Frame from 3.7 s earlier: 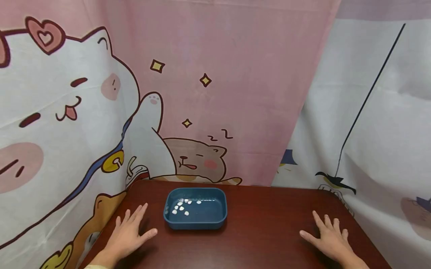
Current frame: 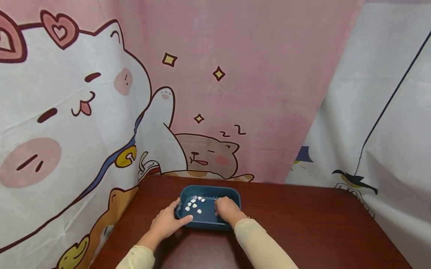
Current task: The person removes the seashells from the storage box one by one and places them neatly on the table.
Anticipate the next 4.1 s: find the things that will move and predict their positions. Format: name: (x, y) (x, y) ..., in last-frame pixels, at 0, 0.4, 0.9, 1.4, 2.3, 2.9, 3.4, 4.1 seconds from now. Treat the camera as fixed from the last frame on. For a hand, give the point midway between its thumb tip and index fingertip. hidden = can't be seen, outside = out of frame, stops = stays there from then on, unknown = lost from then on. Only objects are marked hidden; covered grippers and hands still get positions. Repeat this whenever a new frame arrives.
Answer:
small white seashell: hidden hidden (221, 205) (234, 210) (258, 219) stops
right hand: (220, 214) (220, 217) (226, 206) (262, 216) (263, 220) (261, 220) (236, 199) (201, 212)

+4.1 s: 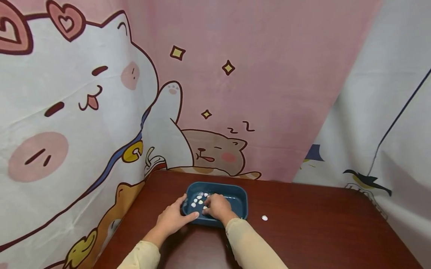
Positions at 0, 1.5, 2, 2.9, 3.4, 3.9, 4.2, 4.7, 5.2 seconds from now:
small white seashell: (205, 208) (220, 198) (242, 206) (280, 220) (277, 220) (273, 220) (270, 220) stops
right hand: (208, 209) (227, 197) (286, 212) (285, 223) (282, 223) (279, 223) (276, 222) stops

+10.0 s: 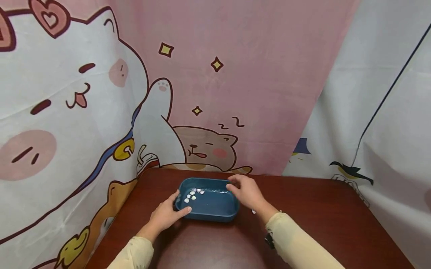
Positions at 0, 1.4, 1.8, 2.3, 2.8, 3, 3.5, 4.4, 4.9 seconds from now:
small white seashell: (193, 197) (193, 197) (193, 197) (204, 201) (205, 204) hidden hidden hidden (219, 197)
right hand: (233, 186) (218, 211) (218, 199) (207, 205) (210, 205) (211, 207) (217, 211) (217, 211) (225, 200)

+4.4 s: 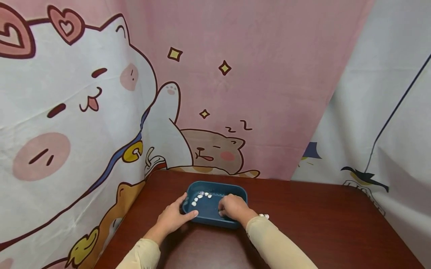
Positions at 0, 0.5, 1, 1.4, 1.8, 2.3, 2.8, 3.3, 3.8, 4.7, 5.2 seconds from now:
small white seashell: hidden (227, 200) (276, 216) (273, 218) stops
small white seashell: (194, 203) (194, 203) (194, 203) (194, 203) (194, 203) (194, 203) (194, 203) (195, 205) (202, 209) (218, 217) (218, 214)
right hand: (224, 214) (232, 204) (280, 218) (277, 221) (276, 221) (280, 208) (221, 197) (197, 210) (218, 213) (221, 217) (223, 214)

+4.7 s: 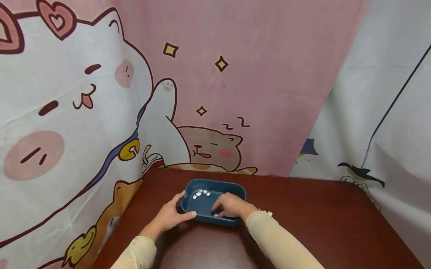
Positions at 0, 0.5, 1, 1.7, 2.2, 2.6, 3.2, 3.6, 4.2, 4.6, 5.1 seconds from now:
small white seashell: (215, 214) (216, 211) (217, 208) (223, 202) (227, 197) (279, 211) (277, 214) stops
right hand: (219, 214) (221, 211) (219, 209) (220, 211) (233, 199) (281, 212) (280, 217) (280, 217) (279, 197) (219, 194) (217, 203)

